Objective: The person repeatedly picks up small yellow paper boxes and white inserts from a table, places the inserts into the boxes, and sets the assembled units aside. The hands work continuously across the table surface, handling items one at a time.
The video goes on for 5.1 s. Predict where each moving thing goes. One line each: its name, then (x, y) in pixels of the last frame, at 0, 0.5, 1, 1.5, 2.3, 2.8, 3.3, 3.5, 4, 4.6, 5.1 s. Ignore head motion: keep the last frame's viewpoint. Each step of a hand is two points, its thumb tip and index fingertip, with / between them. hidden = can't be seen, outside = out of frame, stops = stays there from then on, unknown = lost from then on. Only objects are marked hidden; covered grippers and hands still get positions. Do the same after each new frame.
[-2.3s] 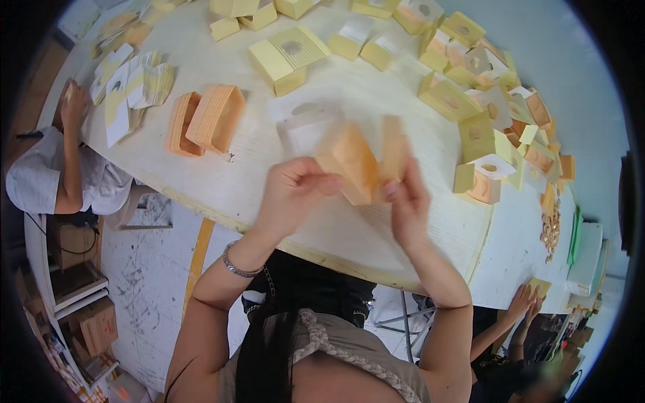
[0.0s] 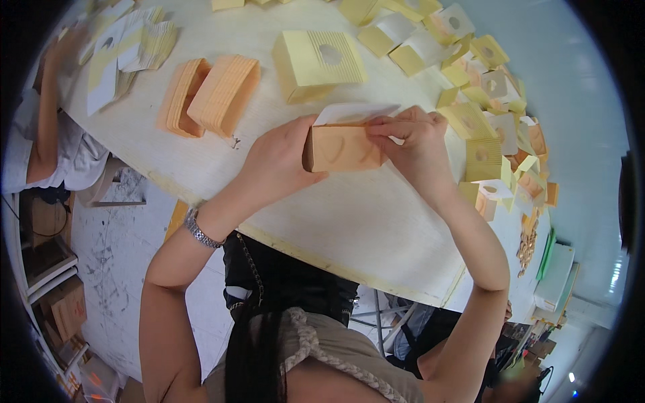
yellow paper box: (348, 131) (339, 139) (339, 140) (341, 137) (543, 108) (543, 108) (543, 108) (543, 108) (543, 108) (543, 108) hidden
yellow paper box: (317, 65) (317, 65) (317, 65) (317, 65) (340, 119) (344, 124) (346, 136) (345, 137) (347, 139) (343, 140) (546, 97)
orange plastic insert: (346, 148) (341, 148) (346, 152) (357, 152) (561, 128) hidden hidden hidden hidden hidden hidden
orange plastic insert: hidden (424, 145) (424, 145) (424, 145) (410, 168) (333, 144) (341, 148) (339, 147) (343, 152) (338, 150) hidden
left hand: (323, 173)/(318, 120) (324, 175)/(321, 118) (321, 174)/(314, 128) (318, 173)/(318, 118) (314, 127)/(273, 65) (328, 177)/(311, 96) (329, 181)/(317, 109) (328, 178)/(318, 111) (330, 178)/(322, 115) (319, 179)/(318, 123) (301, 177)/(324, 139)
right hand: (375, 143)/(373, 136) (341, 172)/(332, 159) (343, 188)/(341, 158) (365, 186)/(363, 172) (406, 187)/(424, 154) (353, 168)/(343, 144) (382, 170)/(377, 153) (377, 173)/(374, 156) (375, 156)/(372, 140) (331, 187)/(330, 157) (431, 122)/(444, 98)

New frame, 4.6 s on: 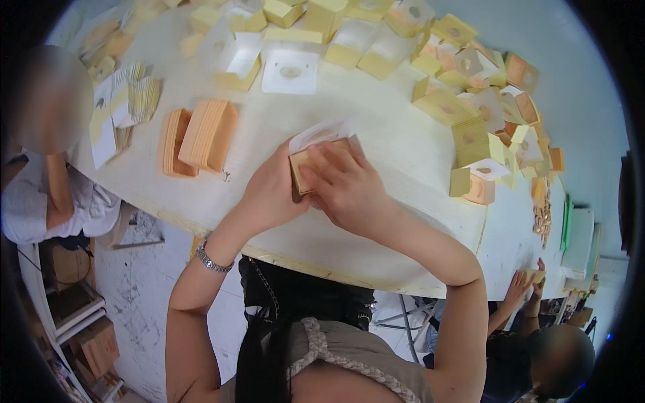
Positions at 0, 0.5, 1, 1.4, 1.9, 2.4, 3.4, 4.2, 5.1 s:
yellow paper box: (322, 156) (517, 61) (510, 71) stops
yellow paper box: (290, 62) (290, 62) (290, 62) (290, 62) (292, 71) (325, 109) (329, 158) (340, 165) (339, 166)
orange plastic insert: hidden hidden (221, 136) (289, 137) (352, 155) (421, 132) (336, 175) stops
stack of orange inserts: (209, 135) (209, 135) (210, 131) (225, 132) (218, 102) stops
stack of orange inserts: (176, 143) (176, 143) (179, 136) (181, 132) (166, 155) stops
left hand: (308, 196)/(296, 145) (292, 197)/(303, 159) (221, 173)/(207, 133) (228, 168)/(214, 131) (283, 58)/(291, 39) (298, 103)/(287, 81) (330, 198)/(317, 150) (326, 196)/(318, 151) (326, 197)/(314, 158)
right hand: (319, 201)/(312, 174) (401, 120)/(405, 94) (212, 138)/(219, 146) (302, 119)/(293, 132) (348, 178)/(351, 148) (399, 151)/(424, 125) (350, 195)/(331, 179) (373, 193)/(363, 176) (329, 206)/(327, 177)

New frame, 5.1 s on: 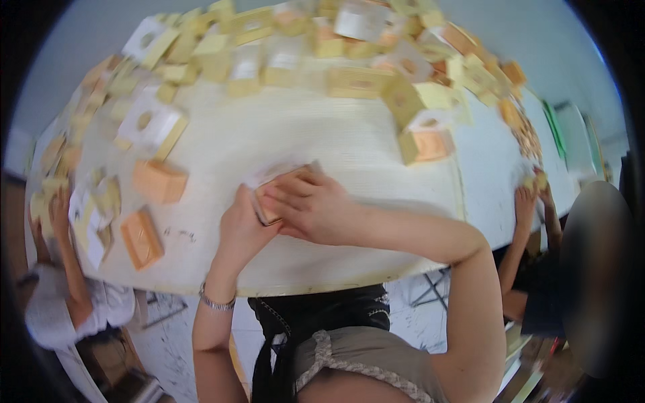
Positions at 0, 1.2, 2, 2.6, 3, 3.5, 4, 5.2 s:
yellow paper box: (282, 186) (300, 175) (375, 21) stops
yellow paper box: (282, 62) (282, 62) (282, 62) (282, 48) (274, 114) (278, 125) (294, 182) (312, 161)
orange plastic insert: hidden hidden (206, 180) (317, 161) (358, 244) (358, 227) (307, 179) (311, 181)
stack of orange inserts: (159, 181) (159, 181) (188, 178) (183, 189) stops
left hand: (283, 218)/(256, 190) (262, 220)/(242, 175) (207, 184)/(199, 161) (277, 88)/(285, 70) (313, 134)/(304, 109) (269, 167)/(273, 150) (290, 213)/(282, 189) (310, 210)/(266, 131)
right hand: (285, 227)/(269, 203) (288, 208)/(275, 197) (205, 198)/(210, 199) (348, 141)/(341, 149) (335, 217)/(319, 179) (369, 243)/(345, 212) (321, 199)/(300, 167) (344, 198)/(324, 176)

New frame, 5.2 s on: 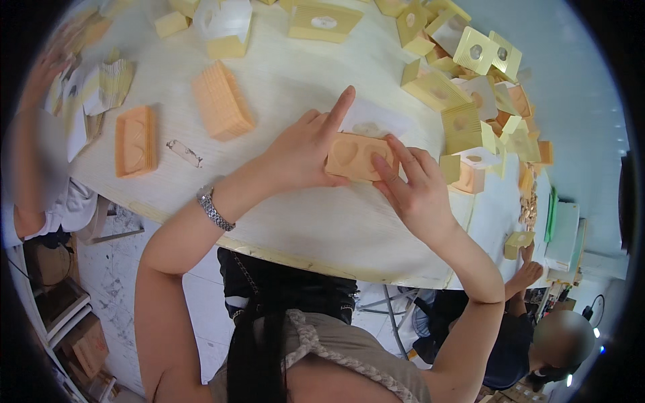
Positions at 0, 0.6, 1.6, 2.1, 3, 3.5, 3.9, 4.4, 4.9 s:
yellow paper box: (368, 139) (369, 141) (369, 148) (353, 148) (347, 154) (531, 77) (546, 132) hidden hidden
yellow paper box: (324, 20) (324, 20) (324, 20) (324, 20) (324, 20) (324, 20) (324, 20) (339, 23) (301, 96)
orange plastic insert: (361, 158) (359, 161) (365, 164) (351, 164) (342, 160) (541, 75) hidden hidden hidden
orange plastic insert: hidden hidden hidden hidden hidden hidden (237, 112) (344, 125) (379, 157)
stack of orange inserts: (223, 101) (223, 101) (223, 101) (223, 101) (223, 101) (224, 100) (225, 107) (172, 104) (172, 104)
left hand: (341, 185)/(345, 87) (340, 184)/(344, 92) (344, 186)/(346, 111) (340, 187)/(331, 112) (314, 193)/(316, 127) (249, 141)/(210, 66) (245, 138)/(230, 71) (319, 36)/(316, 5) (253, 98)/(213, 71)
right hand: (381, 189)/(377, 159) (376, 185)/(377, 164) (379, 154)/(385, 148) (374, 169)/(370, 151) (330, 197)/(321, 184) (405, 100)/(418, 84) (233, 121)/(242, 128) (361, 136)/(363, 126) (365, 175)/(386, 137)

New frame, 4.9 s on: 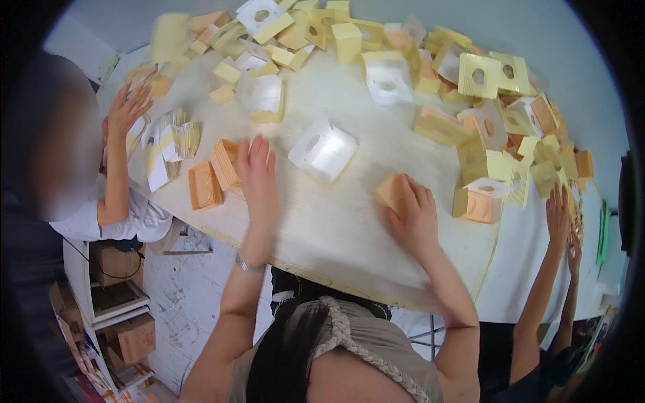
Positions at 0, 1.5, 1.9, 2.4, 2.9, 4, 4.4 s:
yellow paper box: (324, 151) (353, 177) (353, 181) (353, 180) (545, 160) hidden hidden
yellow paper box: hidden (357, 129) (357, 129) (357, 129) (357, 129) (439, 87) (440, 103)
orange plastic insert: (394, 194) (349, 189) (351, 188) (349, 187) (554, 178) hidden hidden
stack of orange inserts: (227, 164) (227, 164) (227, 164) (227, 164) (231, 166) (279, 170) (280, 175)
left hand: (286, 157)/(257, 136) (346, 209)/(332, 146) (346, 209)/(336, 150) (347, 207)/(335, 153) (251, 183)/(219, 137) (289, 190)/(272, 140) (291, 195)/(279, 146)
right hand: (385, 211)/(398, 177) (377, 210)/(366, 193) (383, 212)/(375, 199) (363, 209)/(361, 192) (399, 177)/(405, 163) (365, 108)/(384, 98) (280, 181)/(286, 184)

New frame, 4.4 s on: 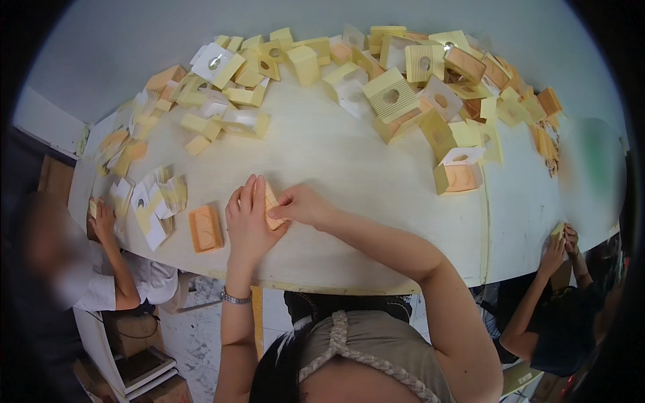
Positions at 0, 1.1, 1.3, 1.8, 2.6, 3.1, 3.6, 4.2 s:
yellow paper box: (391, 98) (308, 194) (301, 202) (318, 209) (318, 209) (320, 209) (327, 208) (329, 214)
orange plastic insert: (274, 207) (366, 201) (377, 205) (337, 204) (326, 213) (328, 214) (334, 214) (335, 219)
stack of orange inserts: (266, 206) (225, 212) stops
left hand: (281, 221)/(259, 179) (285, 190)/(286, 183) (289, 202)/(275, 182) (332, 235)/(299, 190) (329, 237)/(305, 197) (334, 237)/(312, 198) (332, 237)/(312, 200) (332, 242)/(316, 195)
right hand: (268, 211)/(274, 213) (373, 205)/(374, 209) (377, 184)/(384, 185) (355, 223)/(333, 211) (357, 216)/(342, 208) (356, 212)/(342, 197) (353, 206)/(352, 205) (359, 228)/(353, 218)

